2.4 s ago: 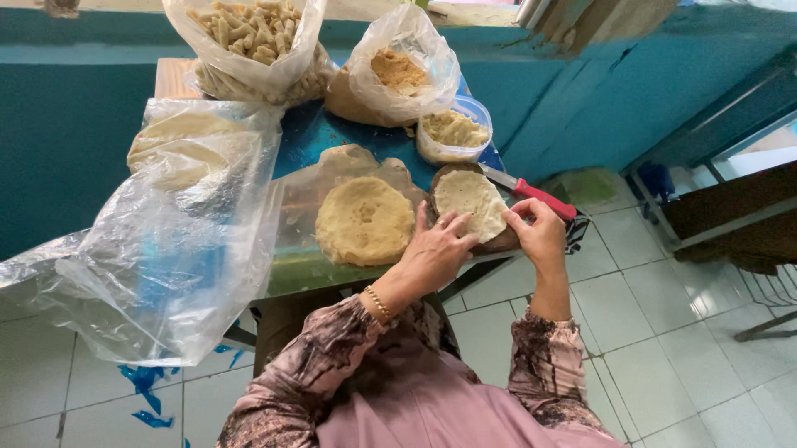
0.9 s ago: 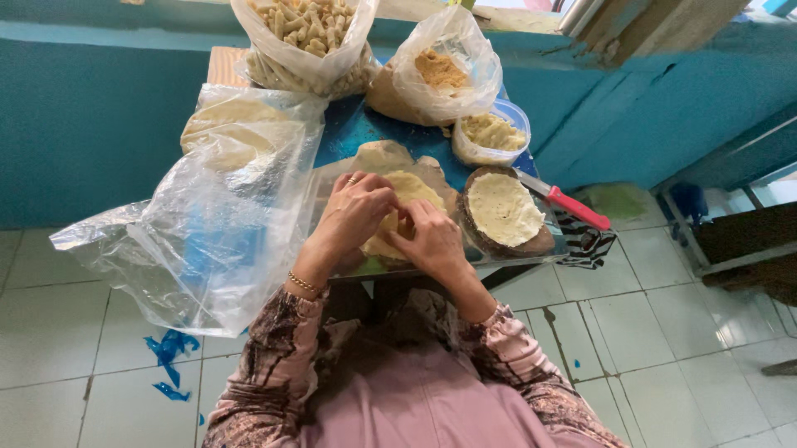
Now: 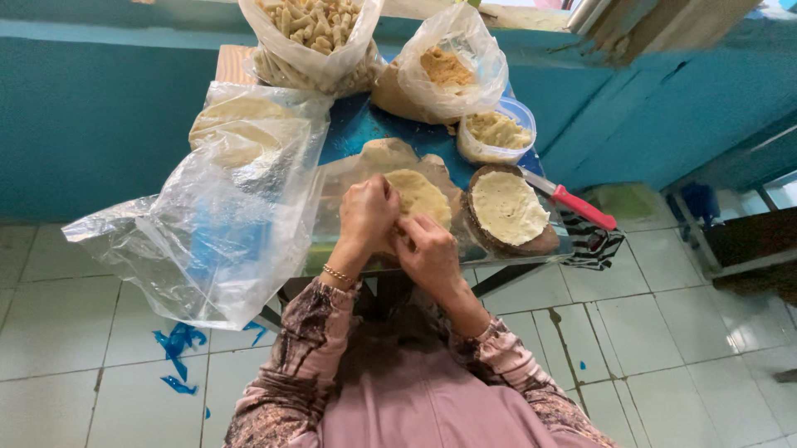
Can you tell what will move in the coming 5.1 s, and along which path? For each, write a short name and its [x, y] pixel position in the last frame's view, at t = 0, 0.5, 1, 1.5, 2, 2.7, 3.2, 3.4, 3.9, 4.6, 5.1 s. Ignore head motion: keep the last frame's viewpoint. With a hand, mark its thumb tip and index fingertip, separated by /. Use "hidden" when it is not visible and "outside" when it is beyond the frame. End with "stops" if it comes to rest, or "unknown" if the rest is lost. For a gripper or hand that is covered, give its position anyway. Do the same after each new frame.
thin round pastry wrapper: [415, 202] [406, 213] [416, 211] [418, 205] [422, 201] [413, 210] [419, 214] [416, 207] [415, 215] [392, 198] [402, 193]
left hand: [395, 187]/[386, 191] [409, 211]/[408, 207] [405, 197]/[406, 192] [408, 222]/[412, 211] [412, 200]/[415, 185] [404, 204]/[411, 197] [405, 208]/[391, 186] [437, 230]/[407, 220] [401, 212]/[399, 203] [397, 161]/[392, 169] [398, 221]/[379, 194]
right hand: [397, 231]/[398, 221] [417, 195]/[399, 183] [418, 194]/[415, 186] [436, 224]/[427, 211] [431, 207]/[428, 179] [420, 197]/[417, 188] [419, 183]/[421, 188] [413, 179]/[413, 184] [436, 215]/[435, 205] [420, 212]/[425, 197] [397, 198]/[398, 175]

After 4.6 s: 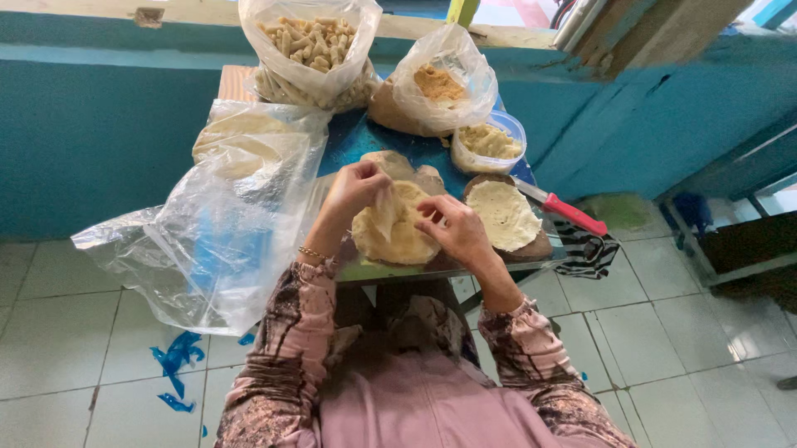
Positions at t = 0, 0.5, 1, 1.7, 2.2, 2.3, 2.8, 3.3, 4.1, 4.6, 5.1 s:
thin round pastry wrapper: [389, 209] [399, 204] [393, 177] [437, 193] [521, 165] [527, 158] [504, 214] stops
left hand: [393, 173]/[388, 181] [395, 231]/[376, 205] [390, 191]/[377, 184] [414, 175]/[417, 178] [495, 164]/[496, 159] [504, 171]/[503, 166] [475, 225]/[481, 228] [463, 234]/[471, 233] [372, 245]/[375, 232] [383, 233]/[381, 230] [370, 226]/[364, 223]
right hand: [417, 222]/[421, 207] [394, 209]/[394, 186] [384, 181]/[394, 172] [467, 174]/[464, 166] [550, 165]/[553, 162] [550, 178]/[557, 173] [530, 245]/[524, 234] [525, 253]/[520, 243] [417, 258]/[416, 240] [391, 253]/[399, 239] [400, 237]/[402, 233]

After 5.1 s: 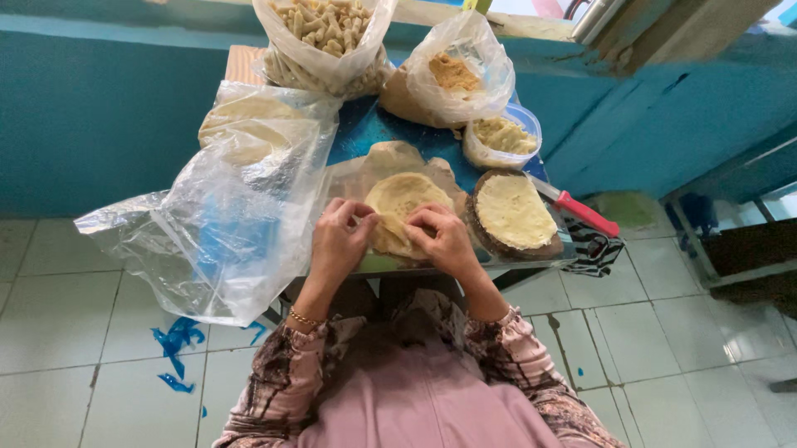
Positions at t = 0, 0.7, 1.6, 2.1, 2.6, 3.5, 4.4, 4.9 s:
thin round pastry wrapper: [405, 213] [401, 213] [405, 217] [402, 218] [412, 212] [416, 210] [432, 202] [433, 202]
left hand: [377, 217]/[371, 213] [380, 217]/[376, 219] [389, 204]/[394, 193] [393, 202]/[402, 188] [418, 180]/[420, 178] [433, 164]/[407, 182] [425, 198]/[425, 191] [424, 200]/[428, 194]
right hand: [406, 229]/[409, 225] [388, 222]/[397, 219] [407, 207]/[410, 206] [403, 208]/[413, 203] [405, 204]/[424, 188] [406, 205]/[411, 194] [440, 196]/[441, 183] [441, 211]/[438, 204]

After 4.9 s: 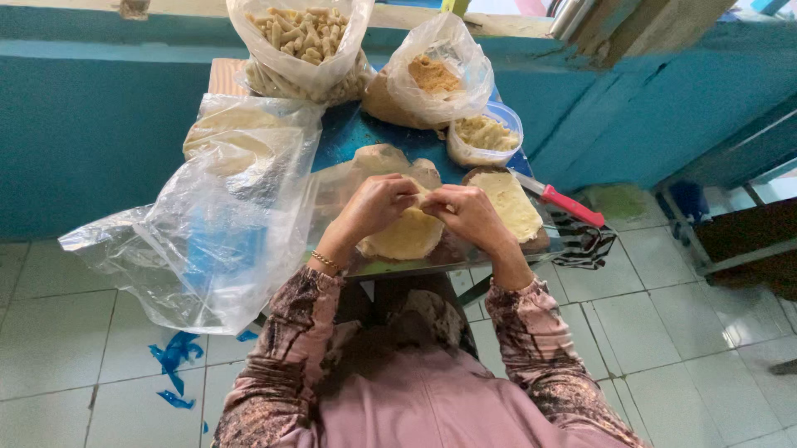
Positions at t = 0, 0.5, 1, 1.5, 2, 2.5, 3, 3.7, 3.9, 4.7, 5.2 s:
thin round pastry wrapper: [420, 203] [422, 212] [403, 217] [398, 188] [511, 205] [506, 206] [503, 206] stops
left hand: [412, 201]/[416, 195] [415, 210]/[420, 204] [405, 197]/[407, 190] [394, 171]/[395, 165] [507, 176]/[507, 169] [496, 175]/[496, 169] [478, 172]/[490, 162] [420, 256]/[425, 247] [376, 254]/[379, 234] [377, 227]/[382, 214] [397, 205]/[402, 190]
right hand: [431, 212]/[427, 205] [425, 225]/[430, 210] [408, 207]/[410, 207] [426, 172]/[426, 169] [543, 188]/[542, 186] [518, 180]/[520, 182] [515, 186]/[521, 185] [511, 220]/[520, 210] [444, 244]/[443, 232] [398, 228]/[403, 224] [399, 209]/[407, 199]

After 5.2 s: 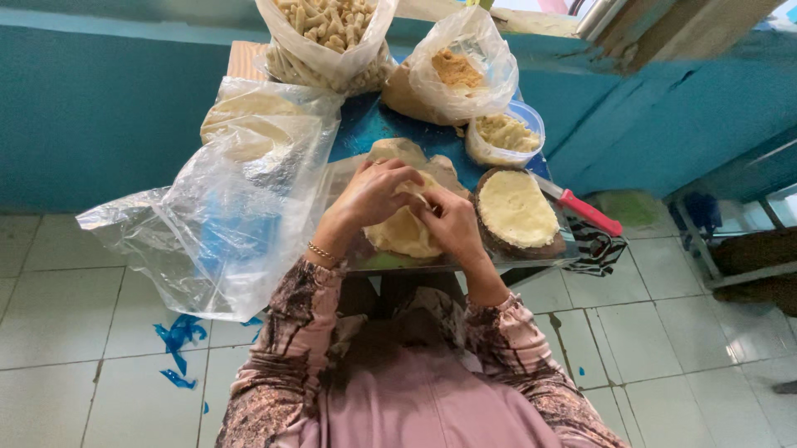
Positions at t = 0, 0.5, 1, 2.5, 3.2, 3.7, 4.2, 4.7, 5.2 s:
thin round pastry wrapper: [408, 213] [412, 207] [432, 209] [443, 206] [457, 242] [506, 239] [523, 208] [508, 210] [512, 209]
left hand: [410, 200]/[416, 186] [419, 171]/[420, 172] [404, 199]/[404, 190] [438, 203]/[435, 199] [450, 265]/[449, 222] [484, 219]/[483, 215] [522, 182]/[506, 186] [484, 184]/[486, 174] [497, 237]/[500, 236]
right hand: [412, 205]/[420, 195] [402, 204]/[423, 186] [437, 186]/[443, 185] [449, 206]/[450, 196] [472, 234]/[474, 226] [531, 219]/[532, 215] [557, 173]/[555, 177] [530, 181]/[534, 184] [536, 208]/[546, 203]

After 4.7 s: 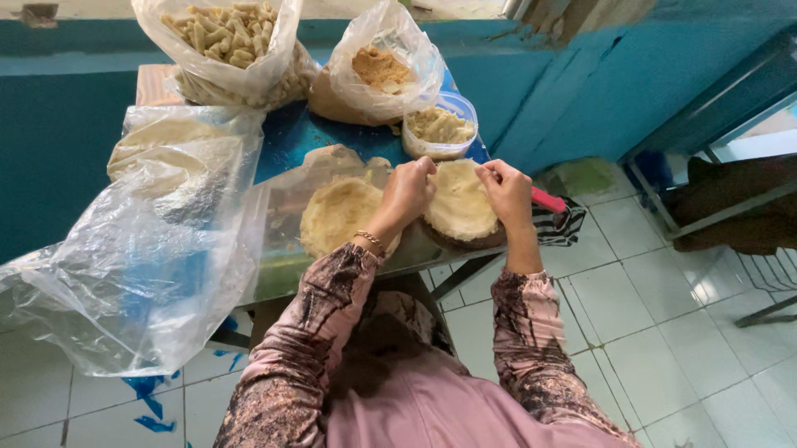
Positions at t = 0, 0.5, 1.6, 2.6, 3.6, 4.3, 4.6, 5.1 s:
thin round pastry wrapper: [344, 218] [344, 218] [344, 218] [351, 219] [352, 225] [353, 224] [351, 223] [368, 222]
left hand: [433, 177]/[433, 167] [453, 228]/[455, 227] [327, 251]/[327, 244] [332, 211]/[325, 210] [336, 215]/[335, 211] [330, 219]/[326, 204] [331, 220]/[325, 207] [380, 239]/[358, 207]
right hand: [478, 167]/[483, 169] [487, 194]/[495, 187] [351, 252]/[357, 237] [367, 226]/[363, 223] [350, 210]/[350, 207] [333, 217]/[355, 214] [360, 201]/[366, 199] [379, 201]/[385, 202]

